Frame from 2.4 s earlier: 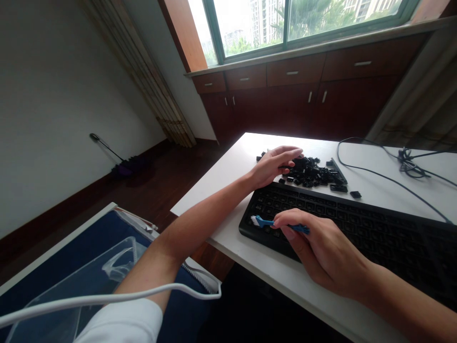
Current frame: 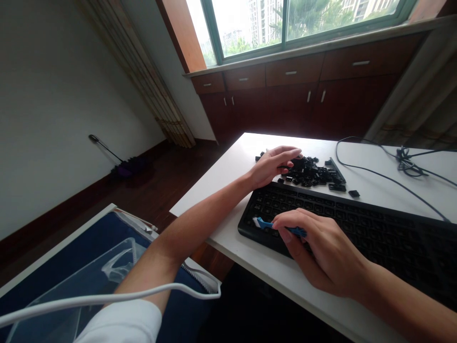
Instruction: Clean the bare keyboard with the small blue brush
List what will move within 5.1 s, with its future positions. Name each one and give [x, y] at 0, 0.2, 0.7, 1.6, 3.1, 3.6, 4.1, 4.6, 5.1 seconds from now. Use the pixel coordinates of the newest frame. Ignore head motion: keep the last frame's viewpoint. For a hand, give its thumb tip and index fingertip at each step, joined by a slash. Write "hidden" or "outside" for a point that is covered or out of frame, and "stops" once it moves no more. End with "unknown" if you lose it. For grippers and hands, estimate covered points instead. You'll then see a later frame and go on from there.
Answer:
small blue brush: [276, 226] [287, 228] [281, 230] [293, 232] [275, 228] [273, 229] [272, 224] [273, 229] [274, 225]
right hand: [289, 239]/[276, 231] [295, 237]/[289, 233] [291, 240]/[281, 233] [301, 236]/[293, 235] [285, 236]/[277, 232] [282, 238]/[270, 231] [284, 235]/[268, 224] [285, 237]/[272, 232] [283, 231]/[271, 226]

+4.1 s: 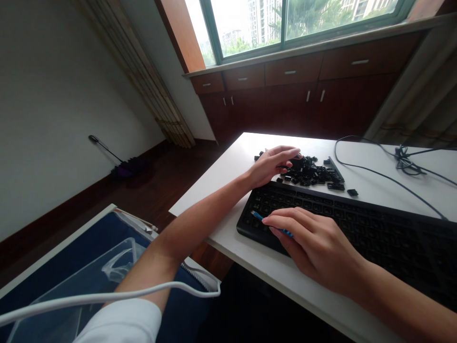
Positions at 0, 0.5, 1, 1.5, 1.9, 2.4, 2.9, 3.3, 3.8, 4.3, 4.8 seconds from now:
small blue brush: [270, 223] [271, 228] [272, 224] [271, 224] [272, 225] [281, 226] [270, 226] [277, 229] [283, 230] [277, 231] [274, 231]
right hand: [282, 234]/[266, 223] [283, 236]/[270, 231] [281, 230]/[269, 225] [284, 236]/[268, 226] [284, 235]/[269, 229] [288, 236]/[278, 234] [283, 239]/[267, 229] [285, 236]/[276, 235] [289, 235]/[282, 237] [282, 240]/[270, 237] [282, 241]/[266, 233]

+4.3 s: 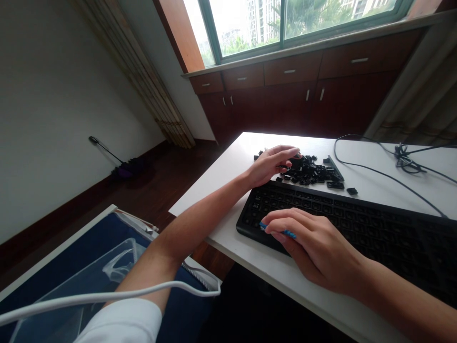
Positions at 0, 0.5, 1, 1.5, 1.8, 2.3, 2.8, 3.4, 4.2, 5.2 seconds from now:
small blue brush: [276, 230] [273, 230] [271, 229] [276, 233] [265, 233] [278, 233] [269, 233] [278, 234] [268, 232] [269, 233]
right hand: [280, 239]/[268, 236] [280, 240]/[264, 232] [278, 240]/[265, 235] [284, 241]/[274, 241] [280, 248]/[262, 241] [284, 241]/[280, 243] [278, 244]/[265, 239] [281, 242]/[276, 243] [278, 245]/[263, 237] [279, 246]/[264, 241]

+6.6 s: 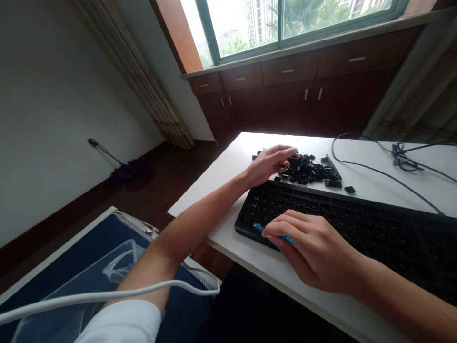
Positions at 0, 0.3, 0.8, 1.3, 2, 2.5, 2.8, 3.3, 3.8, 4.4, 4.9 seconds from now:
small blue brush: [272, 233] [265, 234] [276, 233] [265, 233] [276, 233] [265, 234] [271, 233] [275, 233] [268, 233] [270, 243] [272, 233]

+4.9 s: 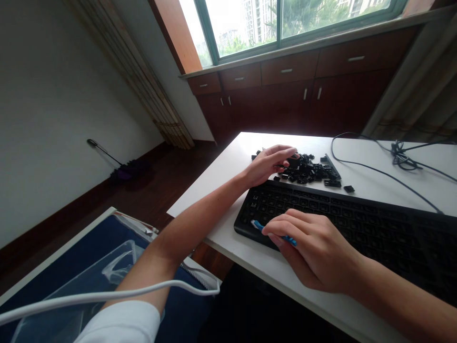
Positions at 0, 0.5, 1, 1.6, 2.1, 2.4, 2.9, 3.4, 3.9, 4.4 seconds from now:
small blue brush: [272, 232] [279, 230] [273, 227] [284, 224] [284, 226] [285, 227] [284, 230] [278, 233] [283, 231] [279, 229]
right hand: [278, 242]/[266, 238] [283, 237]/[277, 239] [278, 238]/[267, 234] [287, 229]/[282, 232] [287, 230]/[285, 234] [286, 231]/[287, 237] [285, 235]/[281, 238] [280, 241]/[273, 239] [286, 239]/[281, 240] [283, 237]/[276, 235]

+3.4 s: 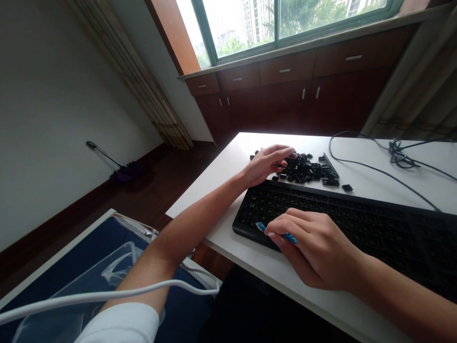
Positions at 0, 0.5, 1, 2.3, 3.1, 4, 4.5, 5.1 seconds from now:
small blue brush: [275, 232] [280, 231] [275, 229] [283, 223] [276, 223] [288, 225] [287, 224] [278, 223]
right hand: [277, 240]/[269, 238] [282, 239]/[278, 240] [280, 236]/[272, 234] [285, 228]/[283, 231] [280, 230]/[274, 229] [290, 225]/[293, 236] [288, 227]/[284, 231] [283, 231]/[277, 232]

